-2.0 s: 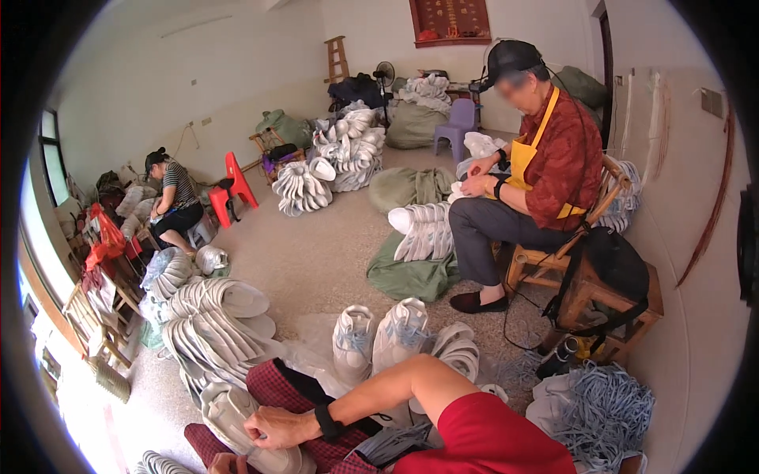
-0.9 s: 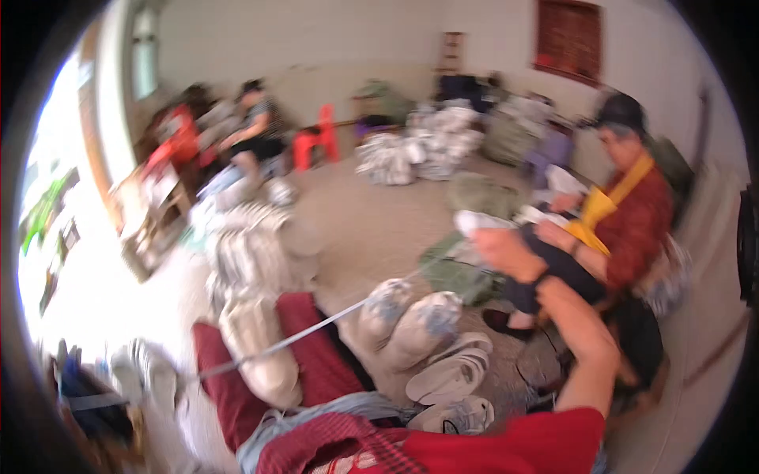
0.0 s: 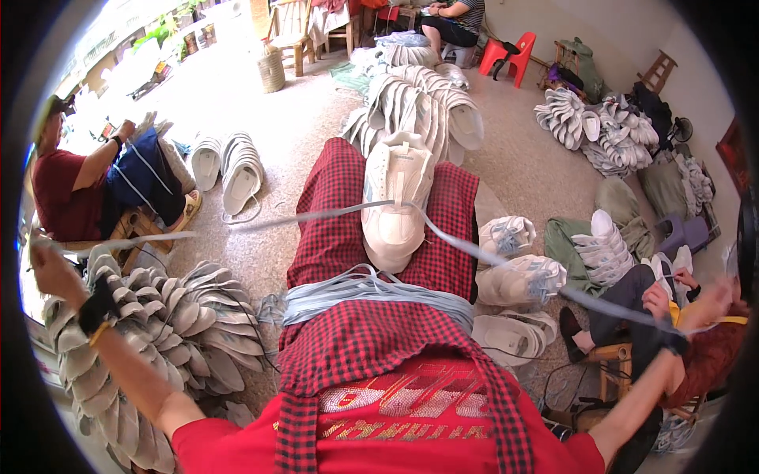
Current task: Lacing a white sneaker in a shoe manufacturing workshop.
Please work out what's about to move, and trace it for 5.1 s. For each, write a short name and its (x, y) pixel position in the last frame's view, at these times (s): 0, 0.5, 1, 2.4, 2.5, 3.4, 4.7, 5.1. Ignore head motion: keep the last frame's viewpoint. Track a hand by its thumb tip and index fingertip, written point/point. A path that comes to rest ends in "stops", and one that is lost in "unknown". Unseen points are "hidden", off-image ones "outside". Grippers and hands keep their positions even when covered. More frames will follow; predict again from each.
light blue shoelace: (396, 204) (394, 206) (396, 210) (395, 210) (394, 209) (394, 211) (410, 225) (411, 223)
left hand: (50, 233)/(49, 224) (357, 170)/(364, 163) (369, 209)/(373, 206) (364, 215)/(370, 211) (364, 214)/(370, 210) (372, 218)/(375, 211) (375, 212)/(387, 199) (370, 211)/(381, 198)
right hand: (713, 279)/(712, 270) (422, 198)/(427, 200) (423, 211)/(427, 212) (418, 217)/(419, 212) (418, 218)/(419, 214) (417, 215)/(416, 213) (422, 225)/(406, 206) (420, 215)/(415, 207)

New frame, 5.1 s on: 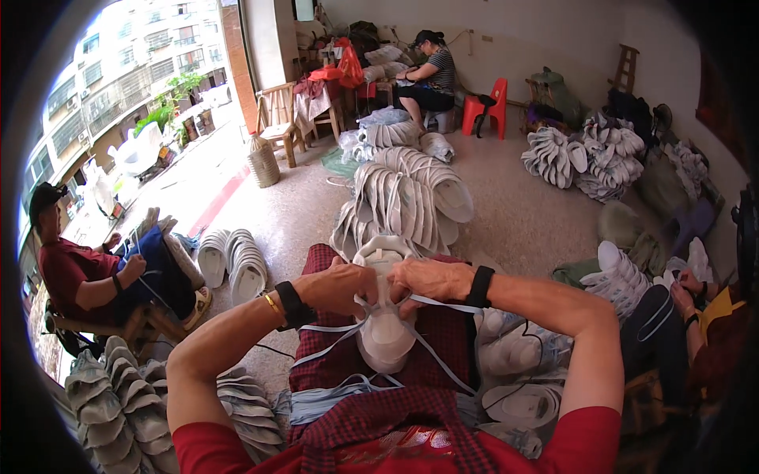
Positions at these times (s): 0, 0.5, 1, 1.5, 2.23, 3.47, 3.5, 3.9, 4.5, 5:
white sneaker: (384, 308) (382, 306) (381, 305) (381, 309) (364, 314) (379, 309) stops
light blue shoelace: (401, 322) (396, 323) (408, 322) (398, 314) (377, 309) (376, 316) (378, 314) (378, 306) (386, 300) (383, 302)
left hand: (360, 317)/(368, 303) (360, 317)/(364, 305) (358, 310)/(357, 308) (364, 303)/(356, 303) (336, 121)/(339, 134) (337, 68)/(347, 98) (335, 67)/(345, 96) (328, 120)/(336, 138) (394, 315)/(392, 310) (391, 313)/(387, 307)
right hand: (409, 314)/(403, 306) (398, 313)/(396, 298) (414, 300)/(398, 305) (395, 296)/(396, 295) (431, 102)/(416, 117) (402, 277)/(397, 272) (403, 279)/(398, 274) (407, 314)/(411, 305) (424, 286)/(425, 283) (426, 254)/(421, 254)

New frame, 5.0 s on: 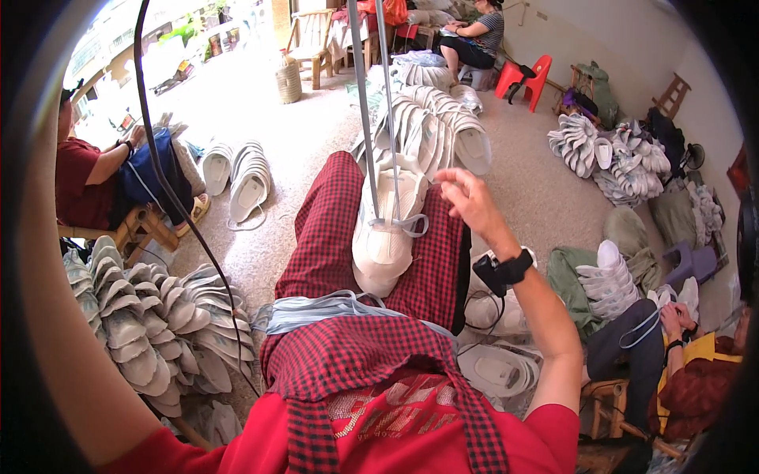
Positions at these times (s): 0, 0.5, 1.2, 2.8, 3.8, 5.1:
left hand: (398, 229)/(394, 223) (359, 32)/(349, 29) (360, 230)/(359, 226) (392, 211)/(390, 201) (292, 176)/(288, 178) unknown
right hand: (443, 183)/(436, 183) (414, 117)/(416, 133) (414, 149)/(412, 165) (283, 89)/(268, 67) (478, 205)/(479, 201) unknown

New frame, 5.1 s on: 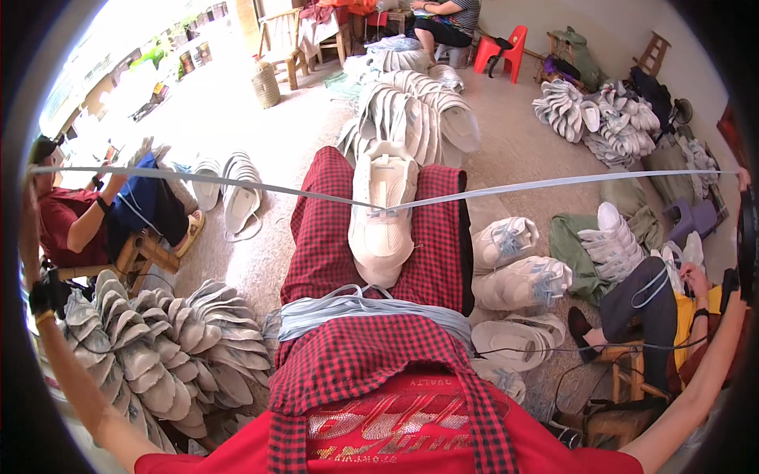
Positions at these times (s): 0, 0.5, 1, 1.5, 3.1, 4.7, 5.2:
light blue shoelace: hidden (384, 215) (383, 216) (383, 217) (373, 235) (441, 270) (380, 207)

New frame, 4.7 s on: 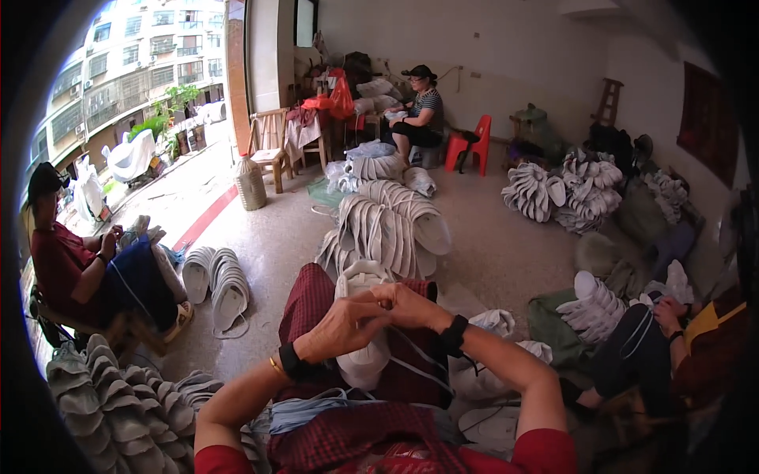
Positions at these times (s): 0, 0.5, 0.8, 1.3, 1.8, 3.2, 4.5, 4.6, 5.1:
light blue shoelace: (417, 370) (360, 318) (362, 318) (370, 315) (363, 317) stops
left hand: (385, 322)/(390, 316) (157, 252)/(163, 252) (289, 295)/(285, 281) (355, 319)/(343, 324) (349, 330)/(342, 322) (283, 294)/(278, 296) (321, 311)/(326, 296) (330, 321)/(337, 307) (329, 307)/(335, 299)
right hand: (369, 318)/(361, 309) (541, 249)/(537, 245) (454, 289)/(450, 277) (389, 311)/(394, 303) (453, 268)/(455, 276) (408, 322)/(407, 313) (385, 312)/(388, 307) (390, 310)/(394, 305) (398, 296)/(397, 289)

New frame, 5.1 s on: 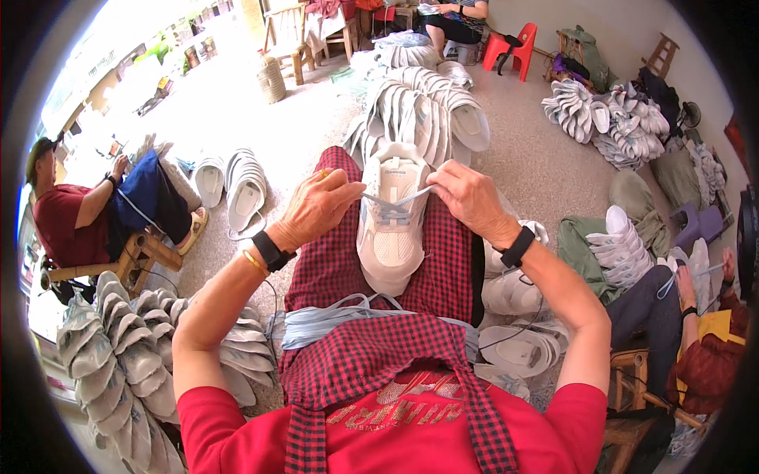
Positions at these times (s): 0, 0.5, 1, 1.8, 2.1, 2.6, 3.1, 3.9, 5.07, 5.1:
light blue shoelace: (393, 209) (388, 214) (391, 207) (393, 208) (392, 211) (395, 211) (421, 223) (394, 216) stops
left hand: (354, 198)/(361, 188) (374, 182)/(384, 168) (355, 191)/(361, 180) (318, 194)/(328, 181) (299, 199)/(307, 194) (165, 198)/(170, 190) (68, 229)/(68, 215) (332, 181)/(342, 168) (361, 208)/(366, 201) (361, 208)/(365, 201)
right hand: (435, 189)/(435, 181) (407, 201)/(409, 194) (415, 193)/(419, 192) (519, 187)/(510, 166) (423, 207)/(421, 199) (574, 191)/(570, 187) (710, 208)/(710, 201) (447, 191)/(445, 184) (415, 209)/(416, 202) (414, 209)/(416, 201)

